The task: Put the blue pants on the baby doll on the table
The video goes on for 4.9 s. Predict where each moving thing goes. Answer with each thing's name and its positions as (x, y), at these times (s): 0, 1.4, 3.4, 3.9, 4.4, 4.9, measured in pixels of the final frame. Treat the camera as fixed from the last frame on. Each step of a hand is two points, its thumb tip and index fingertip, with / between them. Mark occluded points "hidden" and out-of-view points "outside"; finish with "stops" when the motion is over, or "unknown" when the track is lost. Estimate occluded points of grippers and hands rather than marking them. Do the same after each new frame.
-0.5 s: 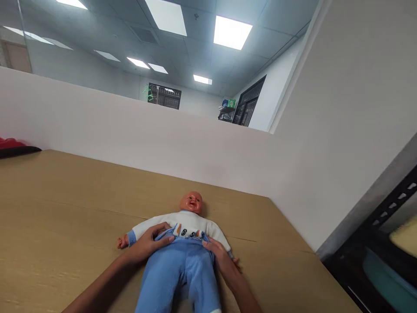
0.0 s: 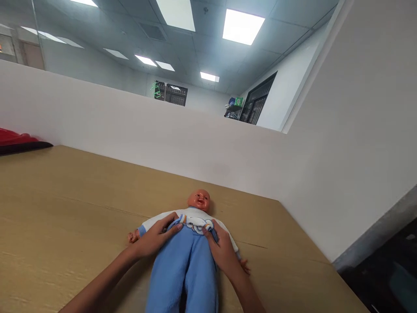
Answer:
blue pants with animal bib: (186, 259) hidden (191, 275) (187, 273) (183, 272) (173, 267)
baby doll in white outfit: (194, 222) hidden (187, 238) (185, 235) (182, 232) (182, 232)

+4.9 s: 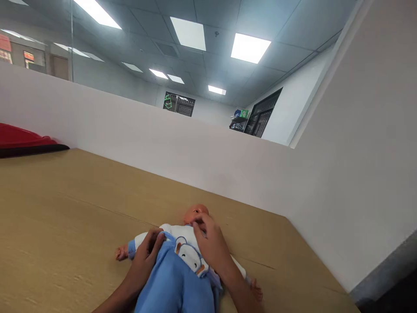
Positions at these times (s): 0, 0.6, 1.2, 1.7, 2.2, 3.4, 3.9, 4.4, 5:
blue pants with animal bib: (177, 280) (170, 264) (158, 263) (160, 267) (162, 268) (149, 270) (150, 276) (156, 292) (165, 294)
baby doll in white outfit: (188, 239) (191, 239) (190, 247) (186, 248) (180, 243) (173, 240) (177, 244) (176, 243) (174, 241)
left hand: (166, 233)/(167, 239) (164, 231)/(164, 233) (173, 209)/(167, 218) (164, 237)/(155, 236) unknown
right hand: (194, 225)/(189, 225) (168, 227)/(158, 223) (169, 225)/(161, 229) (167, 219)/(169, 219) (190, 224)/(185, 218) (182, 259)/(183, 252) unknown

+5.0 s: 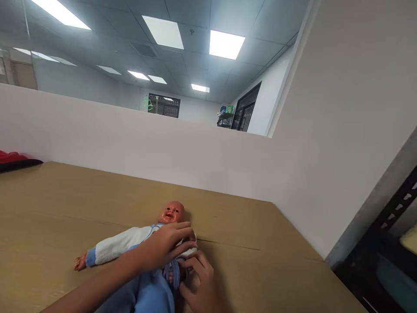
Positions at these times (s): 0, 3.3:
blue pants with animal bib: (149, 290) (160, 279)
baby doll in white outfit: (156, 239) (169, 245)
left hand: (194, 244)/(188, 252) (144, 246)/(143, 255)
right hand: (184, 287)/(177, 273) (188, 258)/(191, 265)

